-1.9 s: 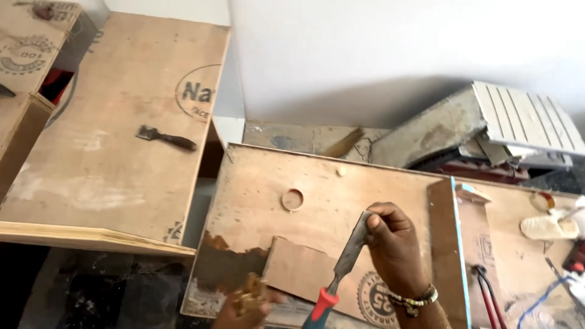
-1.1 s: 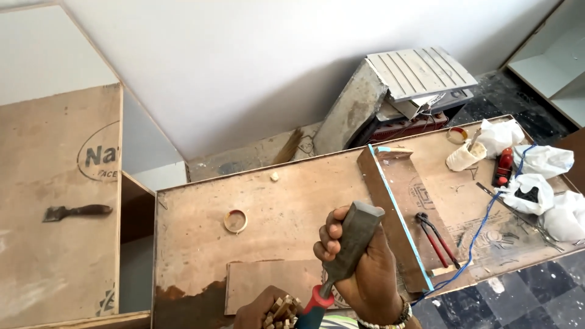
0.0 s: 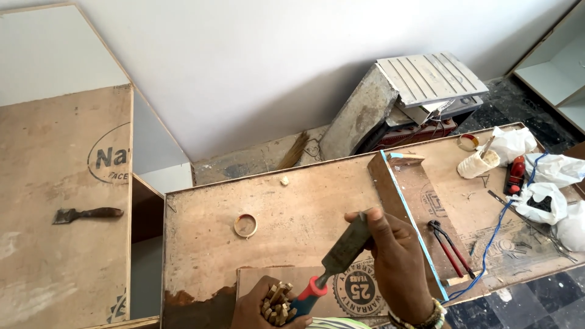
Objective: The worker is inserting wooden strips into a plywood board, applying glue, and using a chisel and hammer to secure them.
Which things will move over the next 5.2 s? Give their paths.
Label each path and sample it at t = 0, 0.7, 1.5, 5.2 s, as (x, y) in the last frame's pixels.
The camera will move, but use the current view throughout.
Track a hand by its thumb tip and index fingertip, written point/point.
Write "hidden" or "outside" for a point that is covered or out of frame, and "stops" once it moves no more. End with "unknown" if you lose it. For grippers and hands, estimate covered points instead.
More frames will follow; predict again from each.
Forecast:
right hand: (373, 214)/(347, 221) (359, 235)/(344, 206) (356, 238)/(347, 215) unknown

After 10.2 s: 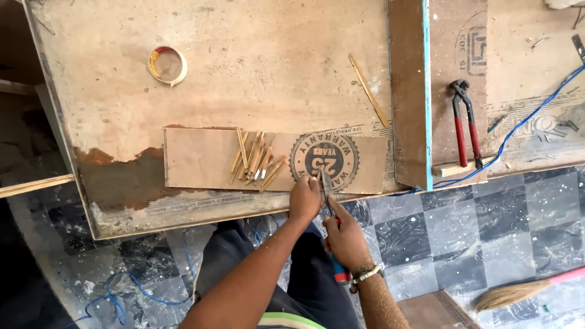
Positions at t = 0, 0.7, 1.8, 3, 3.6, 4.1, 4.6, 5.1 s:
short thin wooden strip: (318, 177) (319, 179) (314, 184) (319, 189) hidden hidden hidden (322, 189)
left hand: (313, 177)/(317, 184) (318, 182)/(321, 185) (310, 186)/(316, 194) (316, 188)/(324, 188) (319, 189)/(323, 195) (321, 188)/(323, 197) (323, 187)/(325, 195) (320, 183)/(326, 190)
right hand: (328, 219)/(329, 198) (325, 210)/(325, 193) (321, 209)/(320, 194) (318, 202)/(313, 194) (318, 206)/(318, 198) (321, 205)/(319, 201) (325, 210)/(321, 196) (324, 209)/(325, 195)

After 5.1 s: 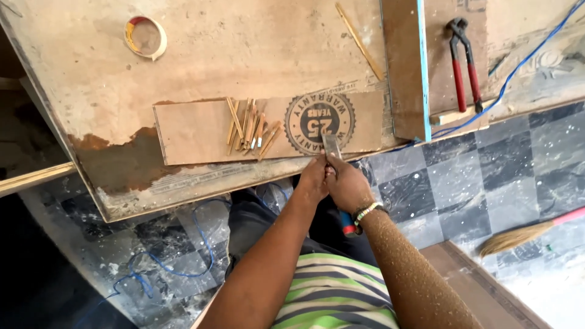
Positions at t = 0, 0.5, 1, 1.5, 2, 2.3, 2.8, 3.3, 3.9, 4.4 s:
chisel with red and blue handle: (338, 181) (340, 176) (340, 171) (340, 183) (341, 180) (337, 181) (336, 167) (372, 207) (374, 215) (358, 211)
short thin wooden strip: (324, 155) (324, 154) (324, 153) (324, 152) (324, 148) (324, 145) (324, 140) (312, 141) (276, 114) (206, 117)
left hand: (322, 149)/(329, 156) (327, 148)/(331, 149) (327, 154)/(328, 159) (327, 155)/(328, 159) (323, 151)/(327, 162) (324, 150)/(328, 158) (321, 153)/(324, 162) (314, 153)/(312, 152) (274, 133)/(274, 130) (200, 132)/(200, 129)
right hand: (328, 169)/(328, 157) (329, 167)/(328, 153) (330, 166)/(327, 151) (332, 177)/(331, 157) (335, 177)/(331, 156) (331, 178)/(329, 155) (325, 159)/(328, 141) (363, 204)/(365, 178) (365, 211)/(366, 186) (346, 204)/(350, 179)

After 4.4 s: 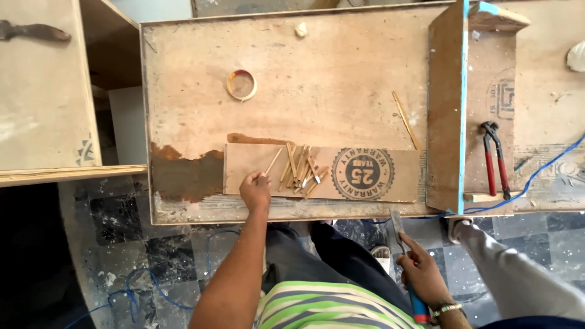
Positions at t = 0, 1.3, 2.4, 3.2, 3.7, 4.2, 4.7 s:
chisel with red and blue handle: (408, 267) (411, 260) (398, 222) (394, 212) (405, 214) (402, 218) (393, 213)
short thin wooden strip: hidden (361, 194) (373, 197) (372, 192) (372, 189) (374, 197) hidden
left hand: (264, 174)/(264, 172) (358, 201)/(362, 205) (373, 196)/(378, 203) (376, 192)/(379, 196) (370, 198)/(373, 199) (374, 193)/(377, 199) (370, 192)/(377, 198)
right hand: (397, 258)/(400, 234) (410, 251)/(412, 230) (393, 214)/(390, 203) (389, 206)/(387, 193) (396, 207)/(395, 191) (396, 212)/(391, 196) (385, 203)/(382, 194)

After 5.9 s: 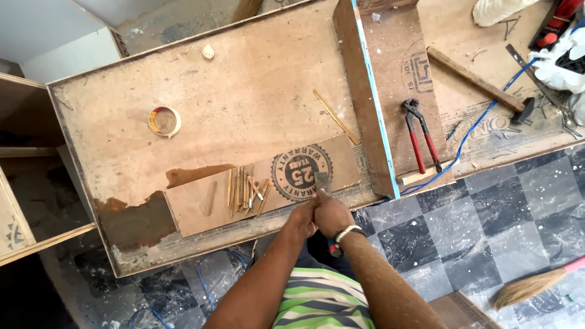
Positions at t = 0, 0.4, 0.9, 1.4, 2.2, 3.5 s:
short thin wooden strip: hidden (313, 184) (315, 192) (316, 192) hidden (301, 183)
left hand: (316, 193)/(323, 199) (312, 192)/(317, 196) (315, 193)/(319, 195) (313, 193)/(319, 195) (311, 188)/(316, 191) (298, 191)/(292, 191)

